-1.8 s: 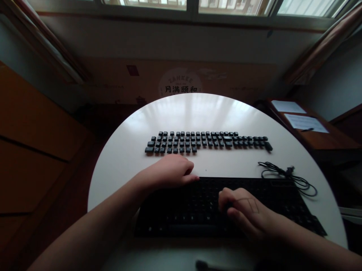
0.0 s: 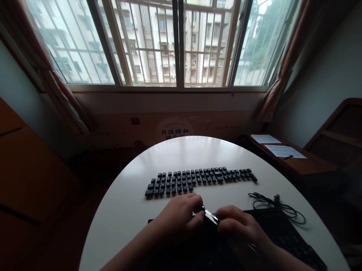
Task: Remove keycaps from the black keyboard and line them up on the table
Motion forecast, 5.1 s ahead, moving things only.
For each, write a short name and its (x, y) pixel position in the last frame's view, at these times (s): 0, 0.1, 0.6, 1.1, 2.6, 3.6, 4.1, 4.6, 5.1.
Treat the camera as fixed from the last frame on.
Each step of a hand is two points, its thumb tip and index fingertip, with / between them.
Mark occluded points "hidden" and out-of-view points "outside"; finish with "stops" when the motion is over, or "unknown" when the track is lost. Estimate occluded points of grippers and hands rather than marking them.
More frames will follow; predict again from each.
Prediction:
metal wire keycap puller: (231, 232) (239, 234) (230, 247) (233, 211) (245, 211) (248, 235) (246, 233) (242, 230) (241, 230)
black keycap: (201, 208) (199, 207) (214, 219) (209, 202) (198, 188) stops
left hand: (201, 215)/(198, 216) (198, 212)/(196, 214) (212, 234)/(208, 233) (192, 211)/(184, 219) (182, 221)/(173, 224) (184, 219)/(171, 220) stops
right hand: (223, 235)/(218, 238) (229, 226)/(225, 231) (222, 233)/(215, 225) (213, 207)/(208, 205) (257, 192)/(233, 200) (234, 239)/(233, 246) (231, 235)/(231, 240) stops

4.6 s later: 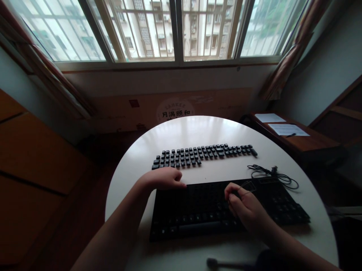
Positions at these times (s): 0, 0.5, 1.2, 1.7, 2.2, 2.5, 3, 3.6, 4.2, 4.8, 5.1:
metal wire keycap puller: (238, 193) (237, 192) (234, 206) (240, 194) (243, 213) (257, 206) (236, 215) (230, 168) (222, 166) (227, 164) (259, 199)
black keycap: hidden hidden hidden (217, 193) (214, 196) (213, 190) (218, 197) (211, 166) (205, 163) (202, 161) (202, 161)
left hand: (186, 187)/(175, 187) (186, 186)/(175, 186) (186, 187)/(174, 186) (190, 185)/(182, 184) (215, 203)/(210, 201) (215, 199)/(210, 198) (220, 213)/(215, 208) (201, 199)/(195, 196) (199, 203)/(193, 201) (196, 200)/(192, 198) (198, 193)/(192, 193)
right hand: (227, 195)/(227, 200) (226, 196)/(227, 201) (227, 208)/(226, 214) (233, 193)/(229, 198) (232, 210)/(225, 215) (254, 202)/(241, 198) (226, 207)/(218, 200) (213, 168)/(211, 166) (207, 166)/(206, 164) (211, 159)/(213, 164) (274, 180)/(251, 190)

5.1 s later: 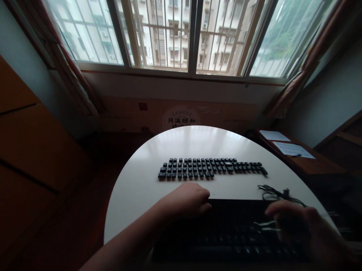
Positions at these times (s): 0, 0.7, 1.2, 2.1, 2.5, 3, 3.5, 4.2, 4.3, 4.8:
metal wire keycap puller: (280, 225) (270, 221) (265, 218) (262, 239) (262, 248) (283, 242) (273, 256) (241, 199) (239, 197) (247, 189)
black keycap: hidden hidden hidden (232, 216) (231, 218) (229, 210) (242, 233) (219, 186) (219, 184) (227, 177)
left hand: (208, 209)/(202, 208) (213, 210)/(215, 199) (213, 209)/(215, 199) (220, 216)/(223, 203) (232, 230)/(230, 225) (228, 222)/(229, 222) (239, 245)/(237, 240) (223, 193)/(222, 199) (222, 193)/(221, 197) (222, 190)/(225, 194)
right hand: (298, 206)/(268, 213) (250, 217)/(250, 224) (248, 217)/(247, 226) (251, 235)/(247, 241) (250, 248)/(244, 250) (281, 245)/(261, 236) (262, 251)/(249, 240) (227, 192)/(219, 188) (226, 192)/(218, 186) (228, 181)/(224, 175)

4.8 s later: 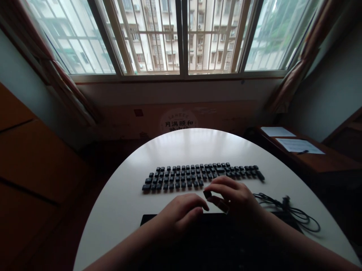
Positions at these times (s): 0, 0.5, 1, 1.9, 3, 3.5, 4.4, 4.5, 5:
metal wire keycap puller: (231, 209) (237, 198) (231, 197) (237, 192) (263, 238) (254, 239) (261, 250) (257, 261) outside
black keycap: (208, 194) (215, 185) (209, 187) (204, 184) stops
black keycap: hidden hidden hidden hidden hidden hidden (228, 236) (222, 233) (214, 244)
left hand: (203, 210)/(208, 213) (209, 224)/(202, 238) (209, 228)/(200, 237) (205, 232)/(201, 235) (192, 221)/(191, 215) (190, 222)/(189, 219) (198, 227)/(196, 224) (209, 243)/(206, 232) (212, 250)/(211, 250)
right hand: (211, 198)/(205, 191) (215, 187)/(212, 185) (212, 188)/(206, 184) (217, 178)/(208, 180) (243, 236)/(245, 242) (239, 240)/(238, 249) (248, 242)/(244, 245) (245, 258)/(239, 258) outside

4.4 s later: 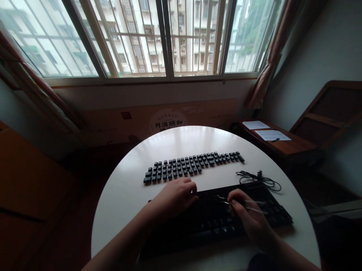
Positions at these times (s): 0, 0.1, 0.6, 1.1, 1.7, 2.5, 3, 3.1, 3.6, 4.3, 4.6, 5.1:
metal wire keycap puller: (240, 204) (238, 211) (232, 221) (243, 218) (236, 236) (223, 177) (222, 176) (222, 176) (222, 174) (242, 192) (255, 202) (249, 197)
black keycap: (217, 199) (213, 197) (207, 204) (214, 212) (217, 221) (208, 173) (206, 172) (206, 171) (205, 170) stops
left hand: (195, 200)/(194, 199) (204, 207)/(201, 201) (207, 210)/(206, 211) (212, 222)/(211, 221) (218, 233)/(214, 231) (194, 214)/(191, 214) (193, 213)/(191, 213) (194, 213)/(192, 214) (193, 214)/(192, 214) (195, 211)/(196, 211) (201, 204)/(204, 199) (202, 213)/(209, 199)
right hand: (232, 201)/(230, 205) (230, 210)/(226, 213) (226, 223)/(220, 224) (241, 214)/(231, 212) (222, 228)/(218, 224) (209, 175)/(206, 175) (208, 172)/(207, 173) (208, 172)/(207, 173) (208, 170)/(205, 171) unknown

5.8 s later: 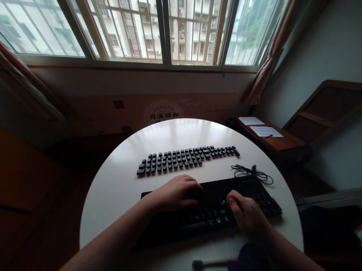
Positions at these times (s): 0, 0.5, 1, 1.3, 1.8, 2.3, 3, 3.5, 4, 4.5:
metal wire keycap puller: (238, 202) (251, 197) (223, 217) (224, 216) (227, 215) (239, 211) (206, 187) (221, 177) (226, 172) (224, 171)
wide black keycap: hidden (225, 197) (202, 193) (201, 190) (200, 189) (196, 184) (192, 178) (207, 169) (209, 167) (206, 163)
left hand: (195, 205)/(203, 192) (196, 205)/(203, 192) (202, 206)/(199, 195) (200, 197)/(195, 196) (198, 195)/(195, 196) (192, 189)/(188, 191) (191, 183)/(189, 187) (194, 188)/(197, 188) (195, 193)/(198, 193) (192, 193)/(194, 194)
right hand: (230, 199)/(230, 209) (242, 187)/(240, 196) (217, 217)/(208, 219) (215, 213)/(205, 213) (225, 209)/(212, 206) (233, 207)/(221, 205) (197, 182)/(191, 180) (209, 171)/(205, 170) (210, 169)/(208, 167) (210, 167)/(207, 167)

